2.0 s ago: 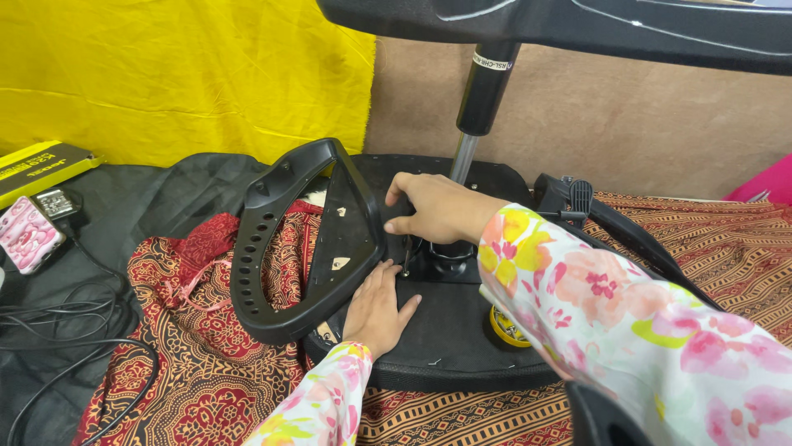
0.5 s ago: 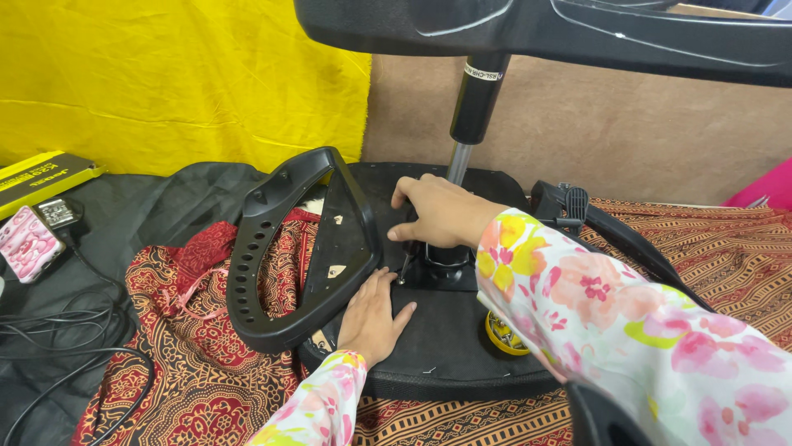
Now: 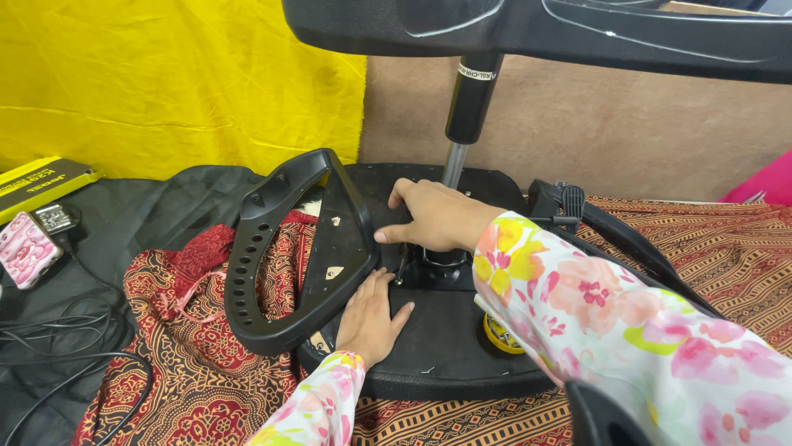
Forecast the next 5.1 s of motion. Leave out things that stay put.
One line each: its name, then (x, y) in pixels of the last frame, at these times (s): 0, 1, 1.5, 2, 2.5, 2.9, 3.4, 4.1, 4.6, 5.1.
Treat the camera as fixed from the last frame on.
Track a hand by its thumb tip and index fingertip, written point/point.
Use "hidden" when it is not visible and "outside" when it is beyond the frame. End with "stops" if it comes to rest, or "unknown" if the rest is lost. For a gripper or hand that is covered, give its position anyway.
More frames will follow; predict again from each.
right hand: (391, 234)/(399, 209) (410, 235)/(413, 212) (412, 242)/(413, 217) (417, 237)/(411, 210) (400, 237)/(400, 213) (403, 240)/(395, 216) (403, 239)/(403, 215) (396, 229)/(412, 206) (405, 219)/(412, 201) (408, 239)/(404, 215)

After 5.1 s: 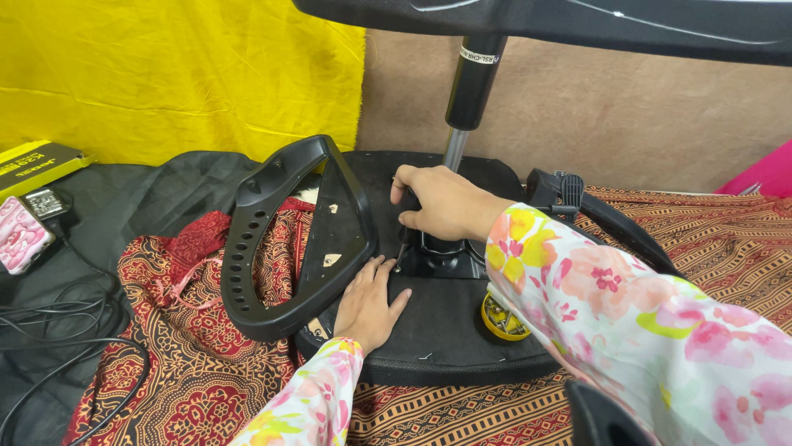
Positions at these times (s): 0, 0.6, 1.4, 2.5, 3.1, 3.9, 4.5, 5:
right hand: (406, 224)/(402, 200) (401, 228)/(395, 206) (394, 224)/(387, 207) (396, 229)/(392, 204) (394, 219)/(399, 199) (405, 234)/(394, 213) (394, 227)/(389, 207) (390, 237)/(384, 218)

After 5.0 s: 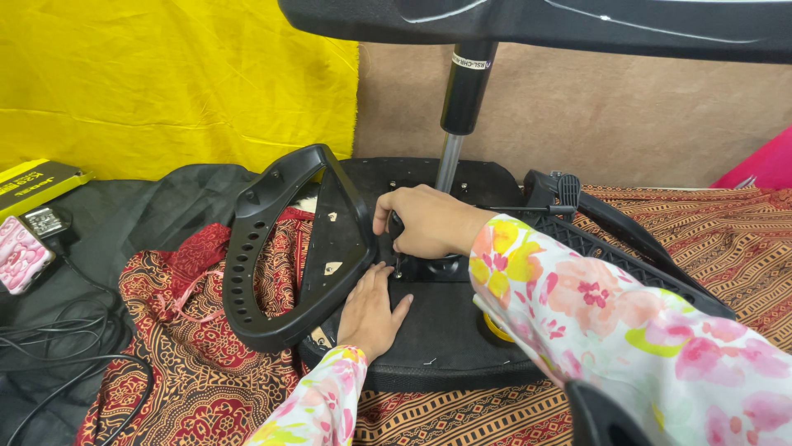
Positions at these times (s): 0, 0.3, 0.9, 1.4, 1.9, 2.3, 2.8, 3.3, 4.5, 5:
right hand: (392, 246)/(385, 227) (394, 219)/(399, 213) (413, 240)/(402, 219) (406, 243)/(395, 221) (407, 240)/(393, 217) (405, 240)/(398, 220) (409, 238)/(402, 220) (404, 241)/(397, 222) (396, 240)/(398, 214) (400, 238)/(404, 212)

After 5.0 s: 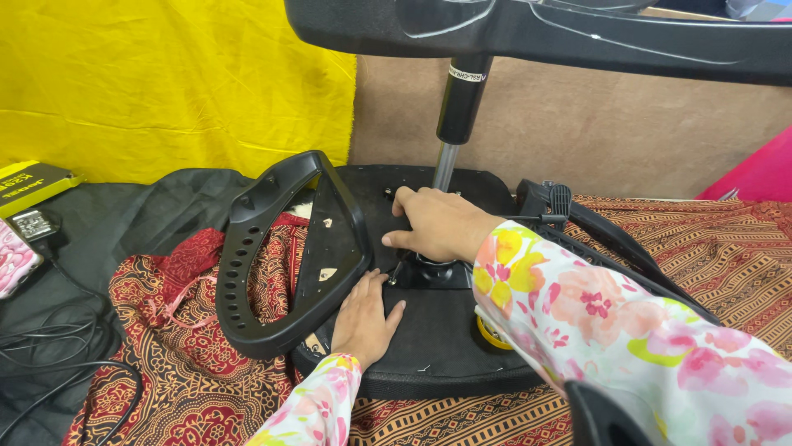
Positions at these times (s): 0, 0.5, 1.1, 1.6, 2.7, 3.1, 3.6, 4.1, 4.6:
right hand: (397, 243)/(401, 217) (391, 237)/(397, 212) (398, 237)/(398, 227) (400, 246)/(395, 231) (415, 251)/(400, 236) (409, 238)/(405, 227) (405, 233)/(405, 220) (401, 236)/(404, 221) (397, 234)/(402, 217)

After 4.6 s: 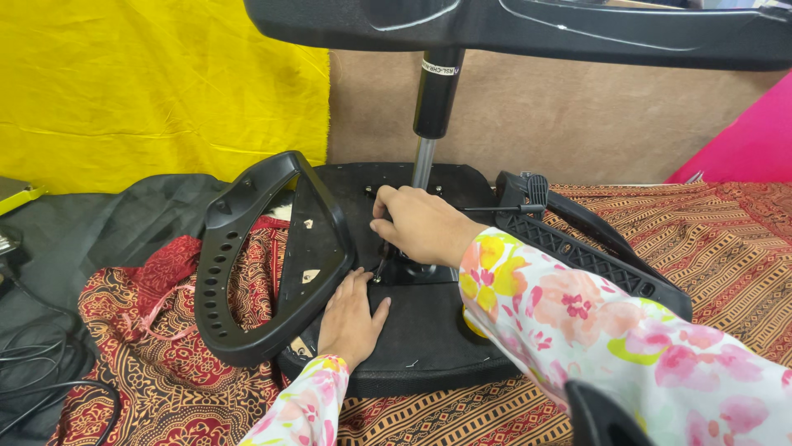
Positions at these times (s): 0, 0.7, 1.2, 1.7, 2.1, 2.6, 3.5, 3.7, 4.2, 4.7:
right hand: (375, 233)/(379, 215) (384, 244)/(374, 231) (391, 239)/(376, 220) (382, 241)/(372, 224) (376, 234)/(380, 216) (377, 239)/(374, 222) (385, 229)/(394, 215) (394, 243)/(381, 223) (391, 247)/(382, 230) (394, 242)/(389, 220)

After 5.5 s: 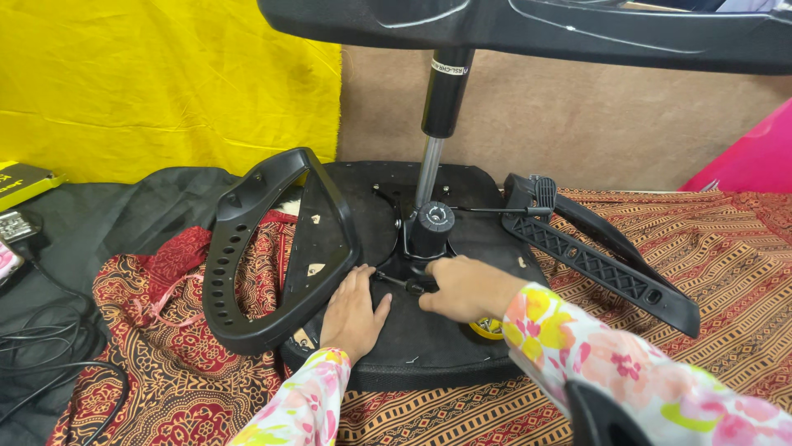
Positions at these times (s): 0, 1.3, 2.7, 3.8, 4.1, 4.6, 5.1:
black-handled screwdriver: (412, 287) (423, 299) (431, 269) (522, 268) (520, 254) (490, 202) (500, 161)
left hand: (388, 295)/(369, 266) (376, 275)/(379, 261) (411, 300)/(405, 293) (439, 311)/(436, 307) (433, 301)/(430, 297) (455, 244)/(430, 202) (459, 238)/(447, 200)
right hand: (425, 298)/(432, 272) (425, 322)/(429, 303) (418, 297)/(420, 305) (505, 312)/(518, 304) (504, 284)/(516, 292) (500, 216)/(506, 205) (504, 159)/(518, 148)

